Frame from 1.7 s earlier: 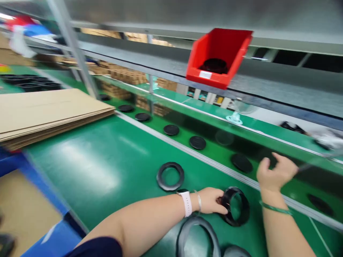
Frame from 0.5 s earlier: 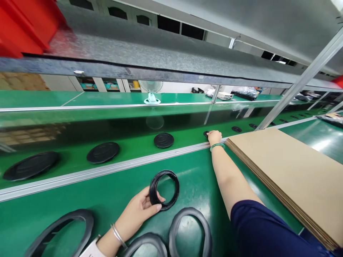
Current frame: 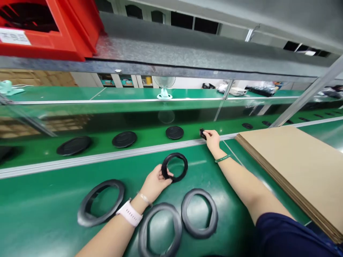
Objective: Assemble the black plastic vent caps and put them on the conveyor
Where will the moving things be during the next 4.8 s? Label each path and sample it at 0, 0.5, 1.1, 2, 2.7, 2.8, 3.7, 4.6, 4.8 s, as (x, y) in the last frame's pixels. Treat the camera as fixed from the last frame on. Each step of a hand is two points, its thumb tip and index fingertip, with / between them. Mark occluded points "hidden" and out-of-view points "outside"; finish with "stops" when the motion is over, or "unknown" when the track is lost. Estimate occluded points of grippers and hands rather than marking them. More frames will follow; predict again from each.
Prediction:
black plastic vent disc: (204, 134) (169, 165) (171, 165) (171, 165) (171, 165) (171, 165) stops
left hand: (174, 180)/(169, 172) (171, 181)/(166, 170) (173, 180)/(164, 167) (173, 180)/(162, 170) (172, 181)/(162, 169) (172, 181)/(162, 169) (173, 180)/(162, 167) (170, 172)/(162, 163) (169, 171)/(163, 164)
right hand: (205, 131)/(204, 132) (171, 168)/(169, 168) (172, 167)/(172, 168) (173, 167)/(171, 168) (173, 167)/(172, 168) (172, 167)/(171, 168) (170, 169)/(166, 161) (172, 160)/(174, 159) (172, 160)/(175, 160)

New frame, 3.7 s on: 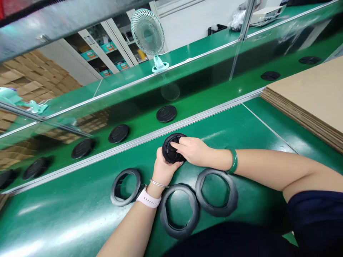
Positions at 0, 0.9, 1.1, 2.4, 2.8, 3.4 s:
black plastic vent cap ring: (175, 148) (176, 149) (176, 150) (182, 130) (197, 101) (189, 109)
black plastic vent disc: (175, 148) (176, 149) (176, 150) (182, 130) (197, 101) (189, 109)
left hand: (183, 161)/(170, 149) (177, 154)/(169, 145) (177, 153)/(170, 146) (169, 149)/(168, 146) (173, 151)/(172, 148) (163, 162)/(159, 152)
right hand: (178, 151)/(171, 144) (178, 140)/(180, 139) (178, 141)/(181, 140) (182, 127)/(182, 123) (194, 113)/(193, 104) (190, 121)/(189, 113)

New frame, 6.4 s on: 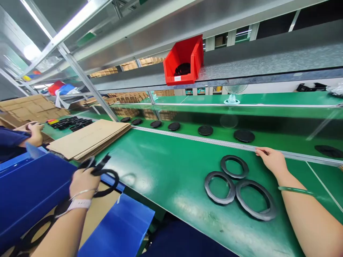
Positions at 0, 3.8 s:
right hand: (258, 150)/(256, 150) (272, 160)/(270, 159)

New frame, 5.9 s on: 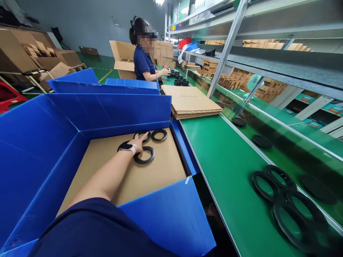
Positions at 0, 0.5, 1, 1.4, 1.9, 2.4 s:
bunch of black plastic rings: (143, 144) (158, 149) (185, 145) (246, 213) outside (287, 249)
left hand: (145, 147)/(144, 136) (166, 154)/(163, 146) (187, 148)/(186, 143) (253, 230)/(254, 202) outside outside

